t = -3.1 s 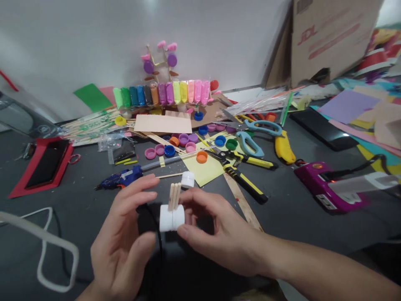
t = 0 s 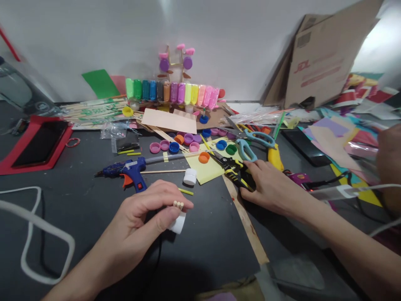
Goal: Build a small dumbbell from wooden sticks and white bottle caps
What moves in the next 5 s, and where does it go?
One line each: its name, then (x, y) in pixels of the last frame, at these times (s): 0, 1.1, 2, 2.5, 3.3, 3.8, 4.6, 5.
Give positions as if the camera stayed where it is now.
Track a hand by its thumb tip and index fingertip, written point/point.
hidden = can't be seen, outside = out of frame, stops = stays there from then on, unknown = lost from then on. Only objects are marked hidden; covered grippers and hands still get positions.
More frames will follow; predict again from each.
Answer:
white bottle caps with wooden stick handle: (178, 220) (159, 236) (173, 220) (179, 213) (177, 214) (179, 215) (175, 213) (173, 213)
black and yellow shears: (236, 173) (224, 202) (209, 181) (210, 183) (210, 188) (208, 202) stops
left hand: (180, 205)/(194, 211) (183, 214)/(185, 204) (186, 195)/(184, 195) (189, 211)/(202, 198) (183, 208)/(183, 216) (176, 206)/(183, 209) (177, 201)/(178, 207) (172, 199)/(176, 206)
right hand: (241, 185)/(243, 166) (237, 213)/(215, 185) (215, 196)/(204, 171) (217, 199)/(205, 174) (220, 203)/(207, 177) (218, 211)/(206, 185) (224, 207)/(210, 185) (223, 208)/(209, 187)

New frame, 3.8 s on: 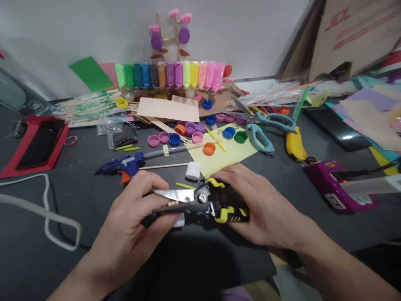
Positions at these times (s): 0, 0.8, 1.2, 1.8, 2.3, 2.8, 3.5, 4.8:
white bottle caps with wooden stick handle: (178, 219) (173, 216) (172, 216) (172, 214) (170, 217) (169, 216) (169, 212) (166, 213)
black and yellow shears: (213, 201) (215, 200) (214, 199) (214, 200) (213, 200) (218, 200) (221, 198) (230, 168)
left hand: (174, 207)/(182, 212) (175, 202)/(177, 209) (170, 199)/(174, 208) (168, 198)/(173, 211) (171, 196)/(173, 210) (167, 199)/(172, 212) (166, 197)/(170, 210) (164, 198)/(174, 204)
right hand: (226, 209)/(210, 182) (233, 205)/(214, 181) (231, 206)/(214, 183) (231, 210)/(213, 187) (233, 206)/(218, 190) (228, 205)/(214, 187) (232, 203)/(219, 191) (227, 178)/(230, 160)

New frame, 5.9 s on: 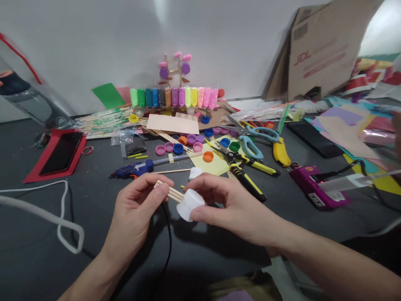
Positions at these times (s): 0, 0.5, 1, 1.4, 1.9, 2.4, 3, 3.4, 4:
white bottle caps with wooden stick handle: (187, 203) (202, 190) (187, 194) (181, 192) (175, 184) (170, 181) (170, 181) (170, 182) (175, 186)
joined white bottle caps: (195, 173) (195, 173) (195, 173) (195, 173) (199, 171) (201, 173) (201, 174) (201, 175) (203, 177)
left hand: (166, 181)/(168, 182) (194, 207)/(188, 178) (188, 203)/(188, 182) (184, 195)/(186, 179) (175, 188)/(177, 173) (172, 184)/(170, 174) (171, 185)/(169, 172) (172, 185)/(170, 172) (171, 188)/(173, 174)
right hand: (187, 220)/(184, 198) (207, 180)/(190, 184) (194, 189)/(180, 189) (203, 172)/(200, 168) (203, 177)/(198, 169) (204, 177)/(197, 167) (206, 180)/(197, 168) (205, 179)/(196, 168) (202, 189)/(201, 175)

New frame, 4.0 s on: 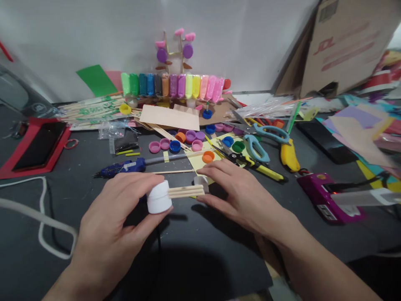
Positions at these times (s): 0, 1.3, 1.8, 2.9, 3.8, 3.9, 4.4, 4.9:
white bottle caps with wooden stick handle: (165, 196) (181, 212) (176, 203) (83, 158) (83, 176) (78, 182) (39, 248) (136, 183)
joined white bottle caps: (200, 183) (183, 184) (183, 184) (176, 192) (174, 203) stops
blue hot glue gun: (125, 169) (125, 169) (125, 169) (125, 169) (112, 178) (111, 182) (132, 120) hidden
left hand: (161, 199)/(163, 182) (177, 214)/(183, 197) (173, 205)/(174, 189) (98, 160)/(76, 144) (109, 186)/(68, 156) (109, 191)/(61, 160) unknown
right hand: (199, 197)/(198, 180) (193, 207)/(197, 215) (214, 169)/(209, 173) (184, 189)/(180, 187) (127, 188)/(138, 182) (129, 189)/(138, 183) (129, 154)/(144, 149) unknown

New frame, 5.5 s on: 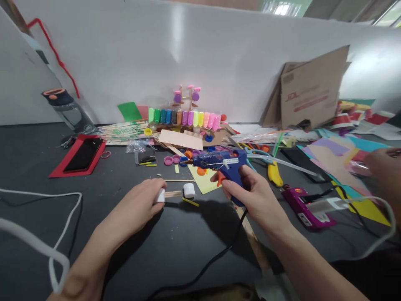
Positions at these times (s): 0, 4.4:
white bottle caps with wooden stick handle: (163, 196) (162, 176)
blue hot glue gun: (224, 165) (232, 184)
left hand: (160, 201)/(168, 194) (163, 177)/(164, 166)
right hand: (220, 179)/(223, 178) (234, 194)/(219, 204)

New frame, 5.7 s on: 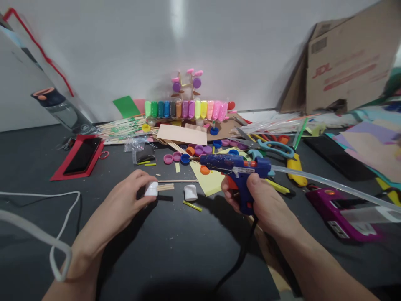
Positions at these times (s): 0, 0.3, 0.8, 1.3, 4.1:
white bottle caps with wooden stick handle: (154, 189) (173, 191) (179, 194) (172, 194) (148, 192)
joined white bottle caps: (190, 193) (190, 193) (193, 192) (192, 192) (168, 178)
blue hot glue gun: (238, 170) (238, 169) (204, 179) (213, 173) hidden
left hand: (156, 192)/(158, 184) (176, 195)/(177, 187) (184, 198)/(181, 190) (184, 199)/(176, 189) (168, 188)/(163, 172)
right hand: (248, 171)/(225, 190) (226, 177)/(224, 192) (194, 198)/(193, 194) (192, 194)/(197, 188) unknown

